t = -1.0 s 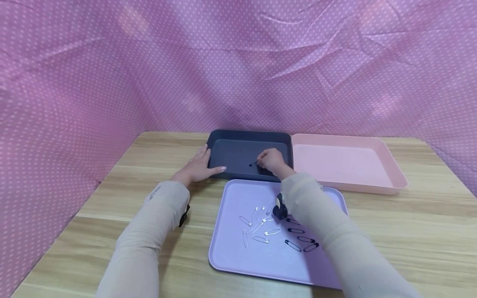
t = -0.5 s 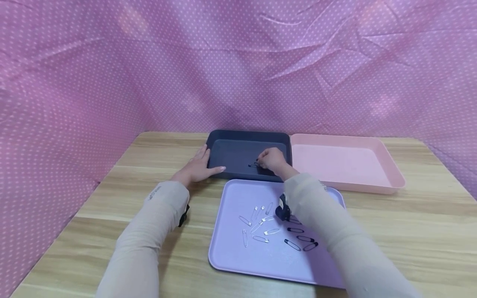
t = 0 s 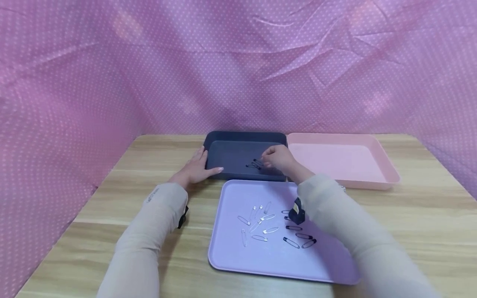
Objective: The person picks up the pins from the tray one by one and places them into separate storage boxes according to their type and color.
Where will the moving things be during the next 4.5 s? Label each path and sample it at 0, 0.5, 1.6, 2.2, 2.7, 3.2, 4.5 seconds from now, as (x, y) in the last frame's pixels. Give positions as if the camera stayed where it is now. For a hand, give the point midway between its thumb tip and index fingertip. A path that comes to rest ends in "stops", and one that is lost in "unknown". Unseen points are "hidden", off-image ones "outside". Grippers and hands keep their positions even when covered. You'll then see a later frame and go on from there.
black safety pin: (286, 212) (286, 212) (286, 212) (286, 212) (289, 212) (290, 213) (277, 192)
right hand: (259, 158) (267, 164) (284, 196) (288, 209) (289, 212) (290, 213) (276, 192)

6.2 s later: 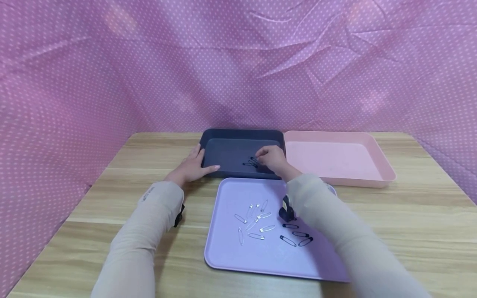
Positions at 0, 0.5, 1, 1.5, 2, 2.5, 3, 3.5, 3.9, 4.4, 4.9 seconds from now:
right hand: (254, 158) (251, 159) (250, 158) (251, 155) (256, 156) (264, 162) (272, 176) (280, 191) (283, 206) (286, 215) (287, 218)

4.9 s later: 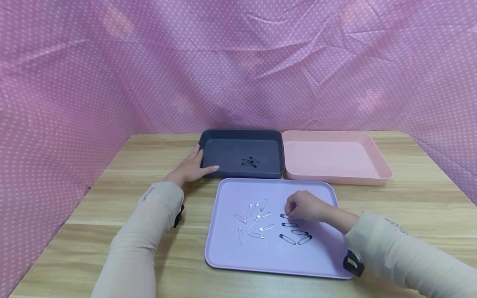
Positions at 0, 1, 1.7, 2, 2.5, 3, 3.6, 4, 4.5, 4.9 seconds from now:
black safety pin: (288, 216) (278, 200) (270, 174) (267, 167) (259, 157) (254, 155) (248, 156) stops
right hand: (285, 216) (278, 203) (268, 177) (265, 170) (257, 159) (252, 156) (247, 156) (245, 153) stops

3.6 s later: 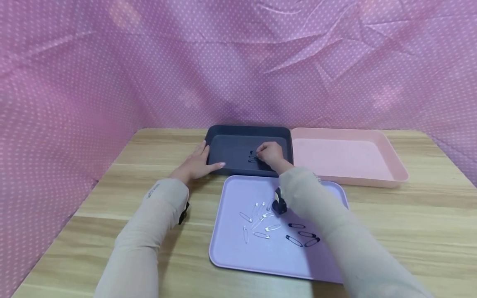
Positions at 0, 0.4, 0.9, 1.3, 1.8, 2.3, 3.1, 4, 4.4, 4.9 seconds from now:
right hand: (254, 154) (252, 150) (253, 150) (255, 147) (257, 152) (265, 163) (282, 193) (294, 222) (296, 225) (297, 225)

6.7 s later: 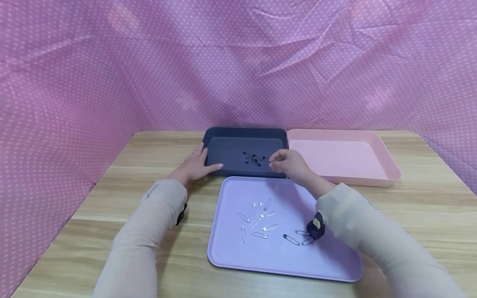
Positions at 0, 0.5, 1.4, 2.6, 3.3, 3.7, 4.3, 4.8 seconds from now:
black safety pin: (268, 160) (264, 152) (260, 155) stops
right hand: (266, 164) (263, 156) (260, 156) (263, 156) (276, 175) (288, 195) (299, 217) (301, 228)

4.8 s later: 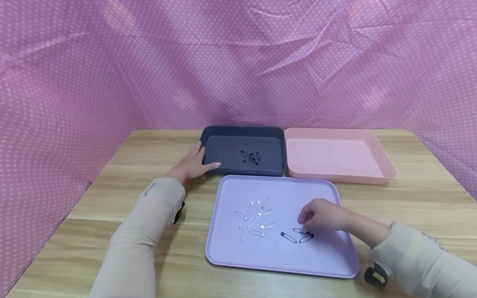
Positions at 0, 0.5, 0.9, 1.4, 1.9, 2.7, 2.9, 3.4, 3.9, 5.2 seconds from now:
black safety pin: (301, 231) (301, 230) (301, 230) (298, 211) (284, 183) (270, 153) (266, 151) (258, 151) stops
right hand: (297, 227) (300, 231) (301, 230) (298, 213) (285, 185) (267, 152) (264, 149) (257, 148) (255, 149) (259, 153)

